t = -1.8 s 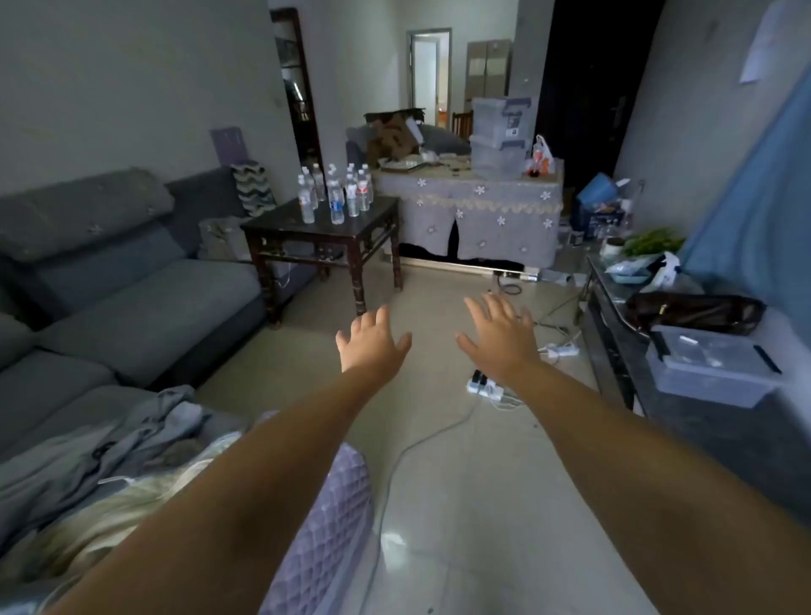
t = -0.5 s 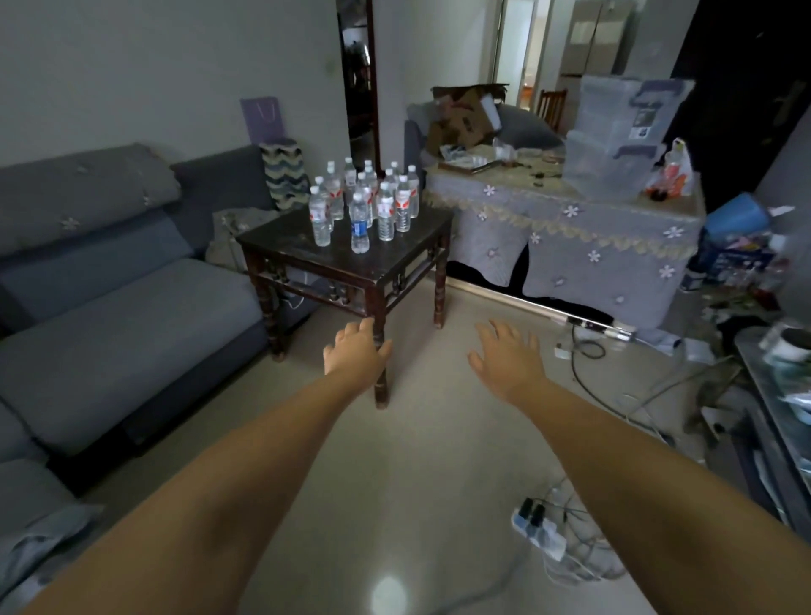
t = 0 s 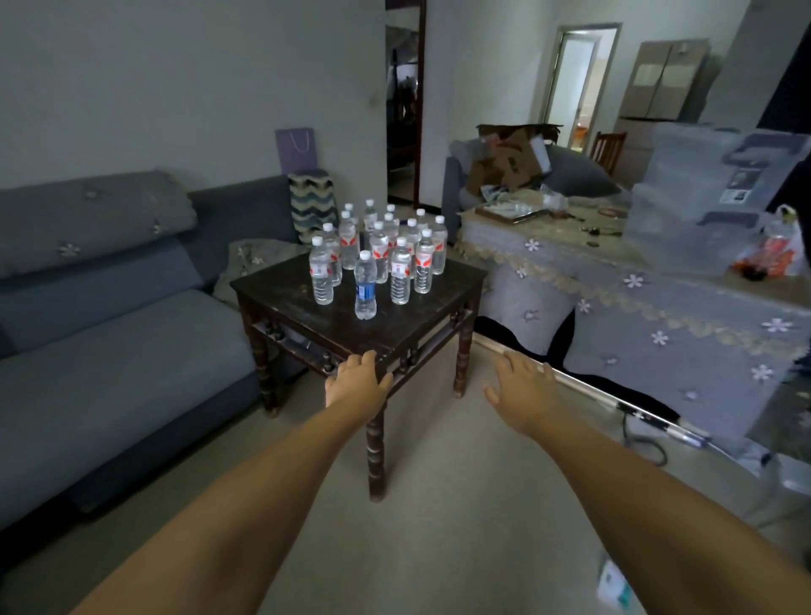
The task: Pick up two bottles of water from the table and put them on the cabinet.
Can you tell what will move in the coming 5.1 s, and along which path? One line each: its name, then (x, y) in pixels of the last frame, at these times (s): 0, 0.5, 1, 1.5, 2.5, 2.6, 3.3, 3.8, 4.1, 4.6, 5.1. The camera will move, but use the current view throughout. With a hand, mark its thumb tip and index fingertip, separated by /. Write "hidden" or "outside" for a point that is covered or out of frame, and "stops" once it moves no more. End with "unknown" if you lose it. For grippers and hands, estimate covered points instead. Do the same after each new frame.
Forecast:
blue-label water bottle: (365, 285) (365, 285) (365, 285) (365, 288) (458, 309) (487, 327) outside hidden hidden hidden hidden
red-label water bottle: (400, 271) (400, 271) (400, 271) (400, 271) (497, 320) (525, 343) outside hidden hidden hidden hidden
left hand: (390, 374)/(372, 355) (378, 310)/(362, 304) (378, 292)/(353, 288) (378, 290)/(359, 287) (457, 315)/(460, 309) (479, 333)/(483, 329) outside unknown
right hand: (485, 384)/(494, 357) (431, 308)/(439, 294) (404, 280)/(417, 267) (389, 279)/(401, 272) (483, 321)/(507, 325) (509, 342)/(536, 352) outside unknown

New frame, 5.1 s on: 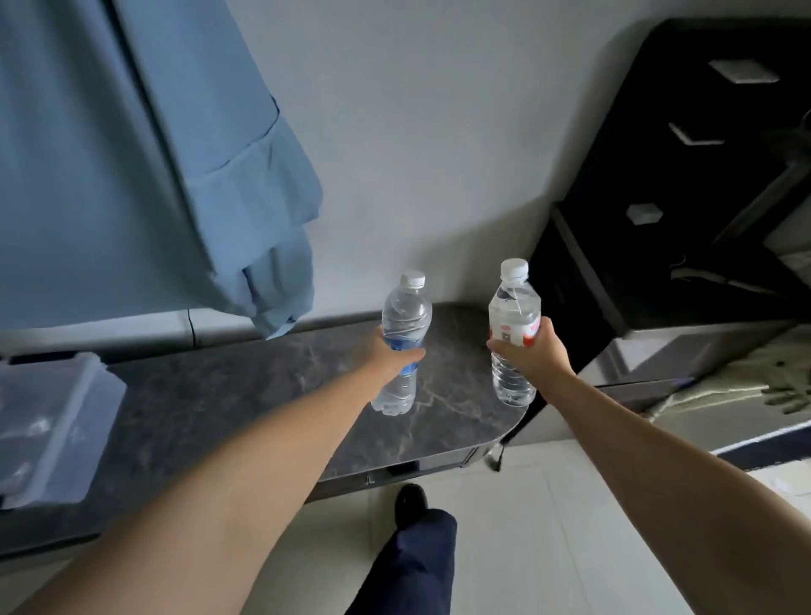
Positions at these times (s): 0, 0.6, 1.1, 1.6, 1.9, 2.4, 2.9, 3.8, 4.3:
blue-label water bottle: (403, 341) (440, 317) (449, 305) (453, 316) (453, 316) (453, 316) hidden hidden hidden
red-label water bottle: (513, 334) (509, 282) (486, 281) (491, 281) (491, 281) hidden hidden hidden hidden
left hand: (427, 353)/(411, 338) (464, 304)/(450, 295) (470, 298)/(454, 289) (471, 311)/(440, 294) (466, 261)/(434, 240) (305, 281)/(255, 260) outside unknown
right hand: (486, 341)/(519, 325) (491, 298)/(509, 291) (470, 300)/(489, 290) (483, 306)/(508, 286) (487, 254)/(512, 223) (363, 258)/(353, 246) outside unknown

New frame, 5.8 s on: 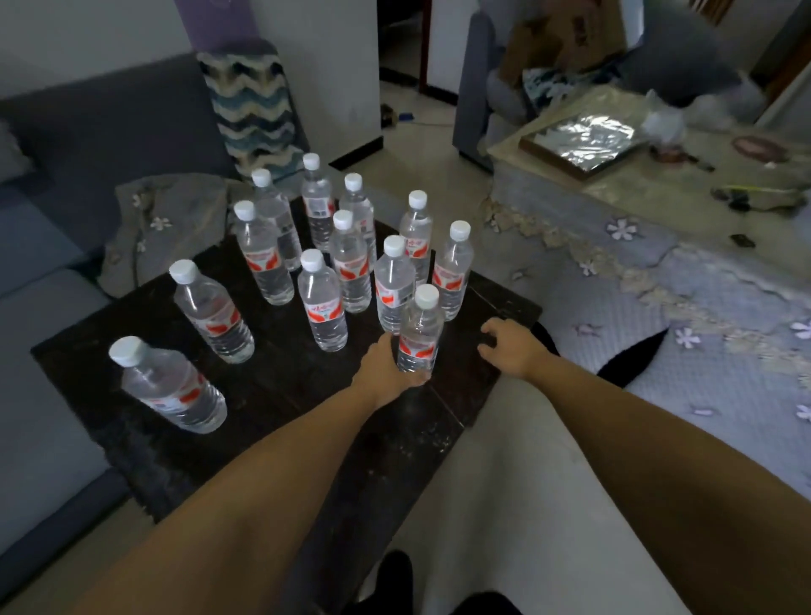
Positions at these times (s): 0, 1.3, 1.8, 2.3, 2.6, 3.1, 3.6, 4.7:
red-label water bottle: (419, 334) (465, 331) (654, 459) outside hidden hidden hidden hidden
red-label water bottle: (451, 271) (553, 318) (803, 571) hidden hidden hidden hidden hidden
left hand: (432, 378)/(398, 336) (484, 344)/(461, 323) (671, 492)/(657, 458) outside unknown
right hand: (476, 348)/(484, 328) (525, 331)/(549, 316) (725, 547)/(770, 538) outside unknown

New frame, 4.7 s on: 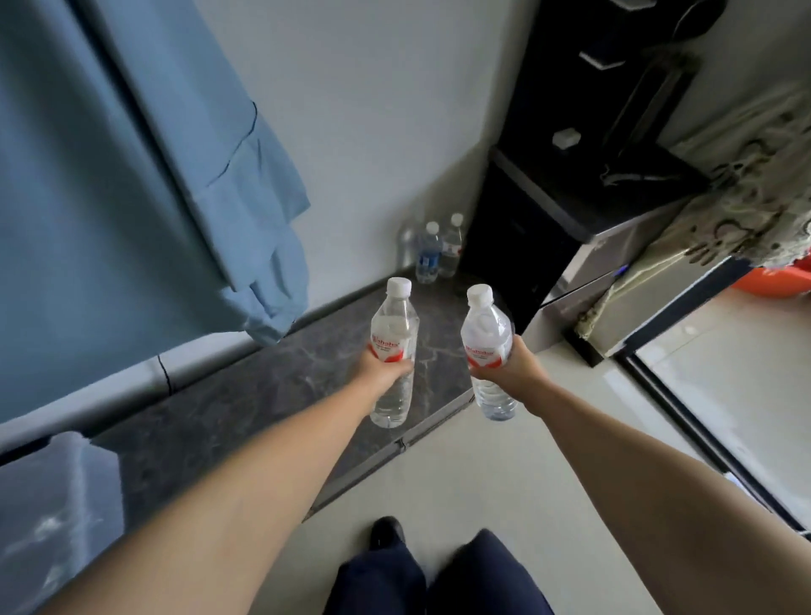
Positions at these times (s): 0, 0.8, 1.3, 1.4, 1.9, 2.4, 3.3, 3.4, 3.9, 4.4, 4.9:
red-label water bottle: (393, 353) (388, 285) (384, 267) (385, 272) (386, 269) (386, 269) hidden hidden hidden hidden hidden
red-label water bottle: (488, 353) (419, 238) (409, 245) (409, 245) (412, 227) (412, 227) hidden hidden hidden hidden hidden
left hand: (416, 363)/(394, 349) (405, 285)/(387, 280) (403, 269)/(389, 254) (404, 276)/(387, 262) (406, 263)/(368, 261) (373, 279)/(350, 266) outside outside unknown
right hand: (466, 369)/(486, 349) (410, 276)/(423, 264) (400, 277)/(419, 266) (403, 278)/(422, 267) (417, 262)/(428, 253) (387, 255)/(383, 241) outside outside unknown

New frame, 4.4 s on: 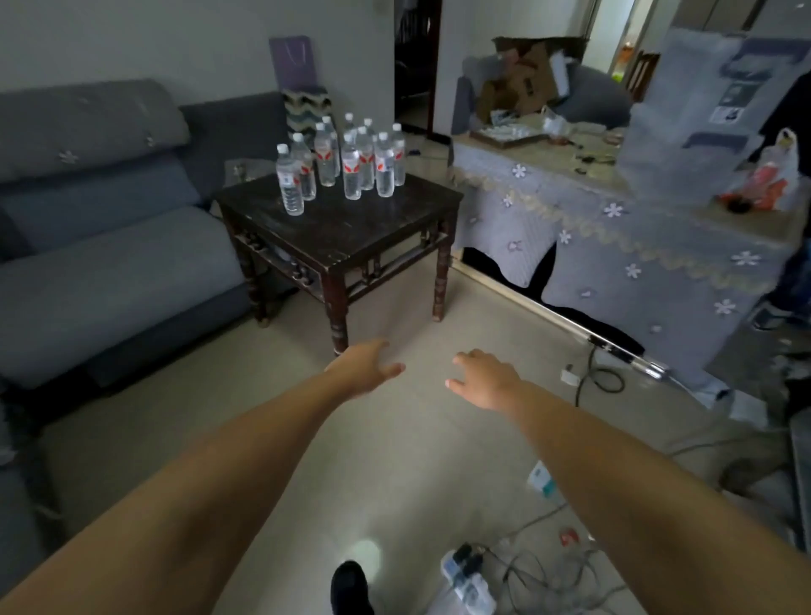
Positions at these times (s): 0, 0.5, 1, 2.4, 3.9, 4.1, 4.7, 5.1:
red-label water bottle: (384, 166) (384, 166) (384, 166) (384, 170) (505, 198) (530, 229) (578, 379) (593, 492)
red-label water bottle: (397, 156) (397, 156) (397, 156) (398, 155) (534, 199) (557, 239) (555, 431) (513, 538)
left hand: (402, 366)/(386, 345) (359, 258)/(346, 251) (391, 193)/(379, 193) (395, 173)/(379, 171) (509, 206)/(511, 205) (533, 237)/(537, 239) (566, 394)/(588, 397) (563, 509)/(597, 528)
right hand: (448, 378)/(458, 360) (384, 268)/(393, 260) (416, 199)/(421, 197) (390, 167)/(401, 161) (521, 217)/(543, 222) (541, 256)/(569, 267) (539, 426)/(575, 475) (508, 521)/(527, 575)

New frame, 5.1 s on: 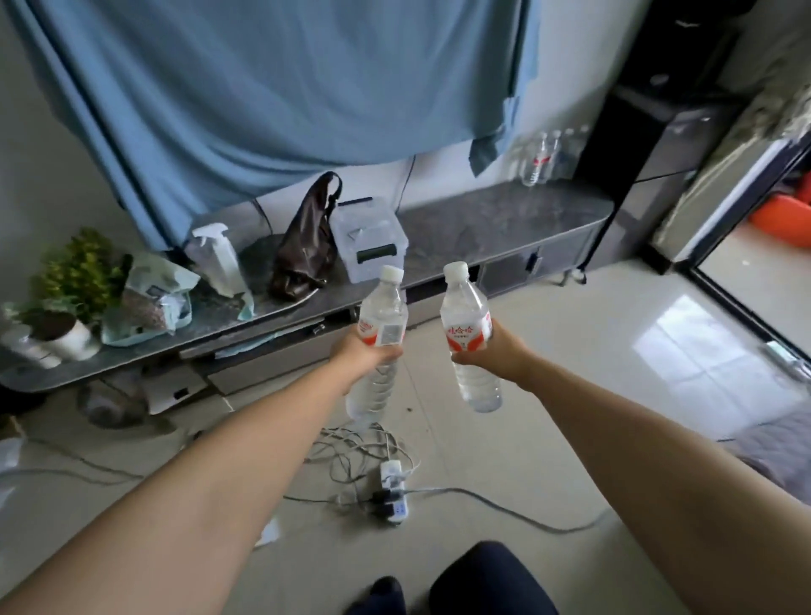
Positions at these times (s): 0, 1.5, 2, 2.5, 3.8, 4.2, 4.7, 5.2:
red-label water bottle: (378, 345) (581, 193) (577, 174) (579, 167) (566, 185) stops
red-label water bottle: (469, 337) (656, 176) (642, 151) (623, 145) (591, 168) (588, 168) (588, 168) hidden
left hand: (405, 352)/(387, 338) (620, 169)/(604, 170) (613, 144)/(594, 149) (610, 137)/(592, 140) (590, 160)/(571, 159) (600, 125)/(581, 121) (582, 100)/(571, 98) (569, 117)/(553, 118)
right hand: (453, 361)/(459, 337) (647, 174)/(650, 169) (636, 148)/(639, 147) (620, 139)/(626, 141) (590, 168)/(598, 162) (608, 129)/(616, 122) (613, 100)/(604, 99) (584, 110)/(571, 110)

